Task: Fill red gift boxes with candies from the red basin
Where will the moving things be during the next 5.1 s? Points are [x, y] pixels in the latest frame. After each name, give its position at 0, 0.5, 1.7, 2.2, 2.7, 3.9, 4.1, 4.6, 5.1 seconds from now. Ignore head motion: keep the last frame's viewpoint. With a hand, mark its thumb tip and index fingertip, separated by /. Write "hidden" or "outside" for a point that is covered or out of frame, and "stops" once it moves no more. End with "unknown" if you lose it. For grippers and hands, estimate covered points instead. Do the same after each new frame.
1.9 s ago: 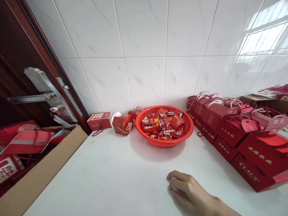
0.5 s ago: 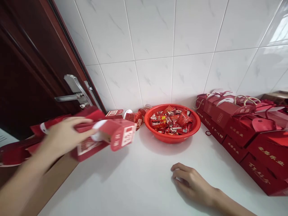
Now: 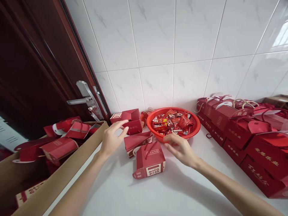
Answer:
red gift box with round gold emblem: [132, 122] [149, 131] [151, 131] [151, 139] [152, 136] [158, 138] [159, 137] [157, 137] [151, 131]
left hand: [127, 126]/[129, 122] [139, 125]/[140, 122] [139, 111]/[144, 117] [137, 120]/[144, 122] unknown
right hand: [165, 143]/[163, 142] [151, 143]/[151, 116] [163, 123]/[156, 113] [164, 123]/[156, 112] [163, 127]/[160, 107] [165, 124]/[159, 122] [166, 121]/[158, 118] [156, 132]/[158, 107] [150, 143]/[156, 107]

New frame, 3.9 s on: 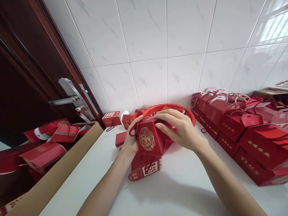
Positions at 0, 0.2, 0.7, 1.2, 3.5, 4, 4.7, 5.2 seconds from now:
red gift box with round gold emblem: [152, 137] [153, 137] [151, 137] [144, 131] [185, 171] [174, 157] [177, 159] [178, 162]
left hand: [142, 116]/[145, 118] [140, 114]/[146, 118] [142, 118]/[147, 118] [132, 115]/[140, 115] [189, 174]/[183, 175] [176, 170]/[176, 168] [195, 184]/[190, 161] [166, 123]/[168, 122]
right hand: [159, 123]/[152, 121] [160, 119]/[151, 117] [149, 133]/[151, 104] [142, 145]/[148, 105] [189, 161]/[178, 151] [189, 161]/[169, 141] [174, 126]/[170, 123] [174, 127]/[166, 121]

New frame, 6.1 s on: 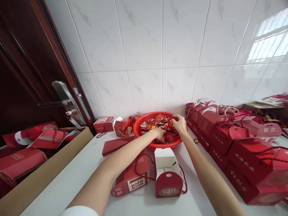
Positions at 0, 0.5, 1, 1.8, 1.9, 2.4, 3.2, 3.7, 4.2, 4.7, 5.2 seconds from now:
bunch of red candy packets: [171, 124] [171, 124] [173, 124] [167, 127] [167, 128] [166, 128] [166, 128] [167, 127] [167, 127] [172, 123] [172, 123]
left hand: [164, 147]/[166, 134] [160, 143]/[163, 142] [162, 129]/[158, 129] [160, 125]/[160, 118] [160, 126]/[161, 119] [161, 124]/[160, 121] [160, 125]/[161, 124] [163, 126]/[162, 120] [164, 126]/[162, 120] [151, 121]/[149, 121] [154, 132]/[154, 128]
right hand: [173, 119]/[170, 116] [173, 119]/[172, 117] [175, 116]/[175, 116] [167, 119]/[167, 120] [165, 122]/[165, 121] [164, 126]/[164, 120] [164, 124]/[164, 120] [167, 124]/[168, 118] [166, 124]/[167, 119] [170, 118]/[173, 117] [171, 118]/[173, 117]

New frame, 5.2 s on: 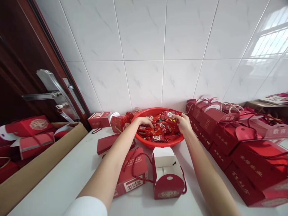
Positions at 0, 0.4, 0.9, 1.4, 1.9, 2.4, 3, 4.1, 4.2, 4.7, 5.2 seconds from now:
bunch of red candy packets: [172, 121] [173, 121] [173, 121] [173, 122] [173, 121] [173, 122] [173, 122] [178, 131] [182, 137] [180, 166] [162, 170]
small red candy packet: hidden hidden hidden hidden [154, 117] [156, 121] [155, 119] [153, 126] [155, 135] [150, 156] hidden
left hand: [153, 129]/[153, 125] [156, 130]/[159, 128] [153, 127]/[152, 126] [155, 128]/[156, 124] [155, 118]/[156, 114] [155, 121]/[156, 119] [157, 115]/[155, 115] [154, 123]/[154, 115] [155, 130]/[156, 122] [158, 161]/[158, 157] [148, 165]/[157, 162]
right hand: [172, 115]/[174, 114] [172, 115]/[175, 115] [172, 115]/[175, 114] [172, 115]/[174, 114] [173, 115]/[176, 114] [173, 115]/[175, 114] [173, 115]/[175, 114] [176, 120]/[177, 118] [177, 122]/[178, 119] [168, 145]/[170, 135] [157, 150]/[165, 146]

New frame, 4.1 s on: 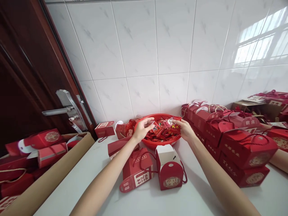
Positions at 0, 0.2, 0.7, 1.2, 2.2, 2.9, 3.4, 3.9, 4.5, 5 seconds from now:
red gift box with round gold emblem: [170, 169] [170, 169] [170, 169] [172, 172] [177, 171] [177, 171] [179, 177] [181, 178] [182, 176] [183, 175]
bunch of red candy packets: [172, 127] [174, 129] [171, 140] [162, 148] [166, 155] [165, 173] [165, 173] hidden hidden hidden
small red candy packet: [154, 128] [157, 134] [154, 151] hidden hidden hidden hidden hidden hidden hidden
left hand: [155, 125]/[154, 119] [156, 130]/[156, 124] [161, 154]/[161, 152] [153, 158]/[160, 156] [157, 167]/[158, 169] [158, 166]/[161, 166] [168, 162]/[166, 163] [179, 192]/[178, 160] [174, 172]/[177, 160] [182, 178]/[180, 164]
right hand: [172, 121]/[173, 120] [172, 122]/[174, 120] [166, 137]/[167, 131] [158, 143]/[165, 141] [163, 143]/[168, 146] [173, 154]/[167, 153] [179, 171]/[175, 155] [177, 183]/[170, 161] [185, 171]/[177, 156] [182, 170]/[177, 151]

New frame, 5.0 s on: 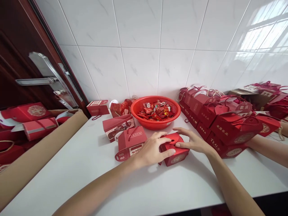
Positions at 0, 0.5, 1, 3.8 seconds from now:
red gift box with round gold emblem: [174, 149] [174, 148] [173, 149] [243, 170]
left hand: [174, 151]/[173, 140] [174, 151]/[172, 139] [176, 154]/[180, 126] [118, 139]/[122, 129]
right hand: [175, 144]/[171, 130] [182, 134]/[180, 129] [173, 137]/[175, 123] unknown

